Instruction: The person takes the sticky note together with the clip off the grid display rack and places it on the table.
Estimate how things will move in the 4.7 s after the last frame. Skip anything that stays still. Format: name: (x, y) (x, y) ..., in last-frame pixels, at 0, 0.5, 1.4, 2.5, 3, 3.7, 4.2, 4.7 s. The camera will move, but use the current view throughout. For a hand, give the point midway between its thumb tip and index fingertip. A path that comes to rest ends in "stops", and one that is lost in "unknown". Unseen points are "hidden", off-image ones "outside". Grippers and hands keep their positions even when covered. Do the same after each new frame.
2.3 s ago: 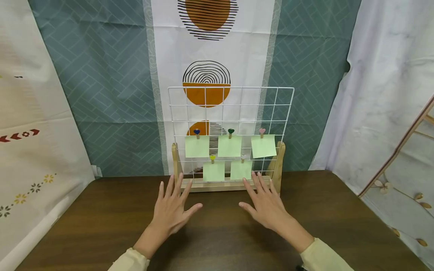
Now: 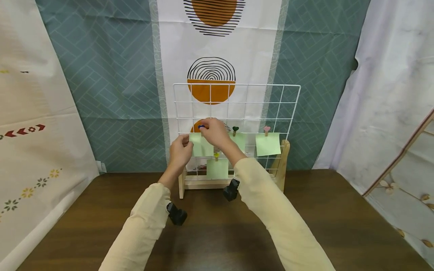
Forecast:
light green sticky note: (201, 145) (202, 146) (202, 145) (199, 158) (194, 171) (184, 196) (174, 209) (166, 213)
blue heart wooden clip: (201, 129) (202, 131) (203, 127) (213, 143) (231, 157) (258, 179) (277, 194) (288, 199)
left hand: (188, 138) (189, 136) (189, 136) (185, 149) (179, 164) (170, 188) (162, 199) (154, 204)
right hand: (198, 124) (197, 127) (198, 123) (210, 141) (226, 154) (254, 177) (272, 190) (284, 196)

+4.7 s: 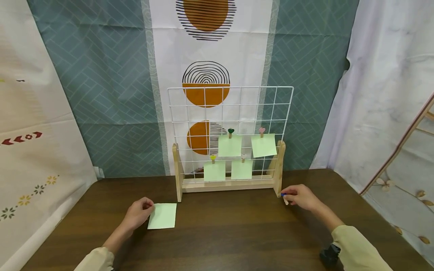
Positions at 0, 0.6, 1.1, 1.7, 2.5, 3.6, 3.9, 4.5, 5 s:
left hand: (151, 208) (151, 210) (150, 211) (148, 205) (158, 181) (184, 161) (194, 157) (211, 151) (218, 145)
right hand: (281, 197) (287, 200) (288, 199) (289, 191) (274, 175) (248, 148) (243, 142) (233, 133) (229, 128)

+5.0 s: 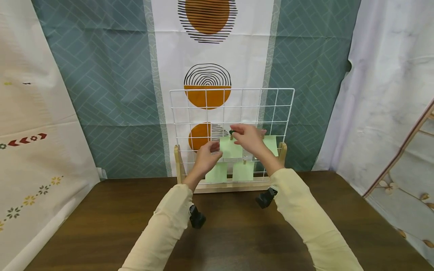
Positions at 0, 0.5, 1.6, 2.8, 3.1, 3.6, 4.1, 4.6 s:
light green sticky note: (231, 148) (231, 148) (231, 148) (231, 148) (231, 149) (226, 152) (220, 157) (216, 170)
green heart wooden clip: (232, 135) (231, 135) (231, 135) (230, 131) (231, 133) (233, 134) (235, 140) (240, 149)
left hand: (219, 147) (219, 145) (219, 146) (219, 146) (218, 147) (213, 152) (207, 158) (202, 169)
right hand: (230, 130) (229, 130) (227, 131) (228, 127) (229, 129) (231, 132) (232, 137) (236, 147)

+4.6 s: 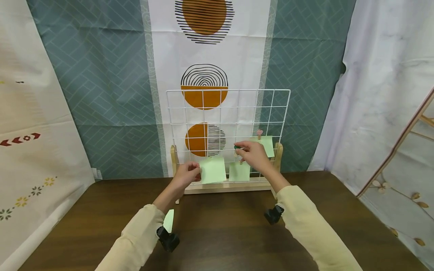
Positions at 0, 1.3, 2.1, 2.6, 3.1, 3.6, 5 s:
light green sticky note: (213, 170) (199, 207) (192, 217) (189, 218) stops
green heart wooden clip: (237, 149) (261, 181) (284, 190) (292, 199) (293, 204) stops
left hand: (199, 169) (186, 204) (180, 214) (176, 216) (175, 217) (173, 216) (168, 210)
right hand: (233, 147) (259, 178) (281, 188) (290, 196) (291, 201) (291, 201) (291, 190)

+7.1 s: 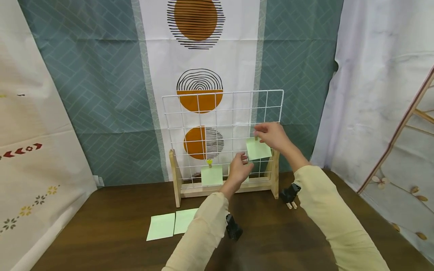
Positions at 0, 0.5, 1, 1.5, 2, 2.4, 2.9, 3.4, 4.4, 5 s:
light green sticky note: (258, 149) (259, 149) (256, 149) (256, 149) (256, 149) (248, 150) (241, 162) (235, 181) (218, 204) (216, 212)
pink heart wooden clip: (256, 136) (256, 136) (255, 135) (255, 135) (256, 133) (256, 133) (256, 144) (262, 159) (283, 182) (297, 193)
left hand: (247, 159) (250, 154) (246, 154) (246, 154) (245, 154) (237, 155) (230, 170) (223, 187) (206, 211) (203, 214)
right hand: (253, 131) (252, 131) (252, 131) (251, 132) (252, 130) (252, 129) (252, 140) (259, 156) (279, 179) (294, 190)

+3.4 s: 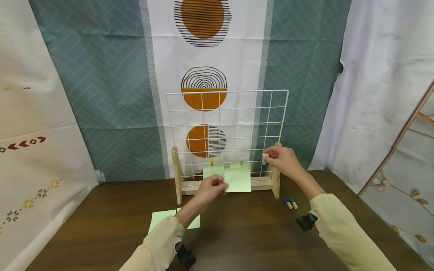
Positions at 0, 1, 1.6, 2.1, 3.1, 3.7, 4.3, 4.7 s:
light green sticky note: (237, 180) (220, 202) (217, 210) (214, 214) stops
pink heart wooden clip: (264, 159) (284, 182) (298, 193) (298, 200) stops
left hand: (225, 185) (208, 209) (204, 212) (200, 215) (199, 216) (200, 215) (193, 207) (189, 194)
right hand: (262, 155) (281, 179) (295, 191) (296, 198) (296, 199) (296, 197) (294, 188) (277, 179)

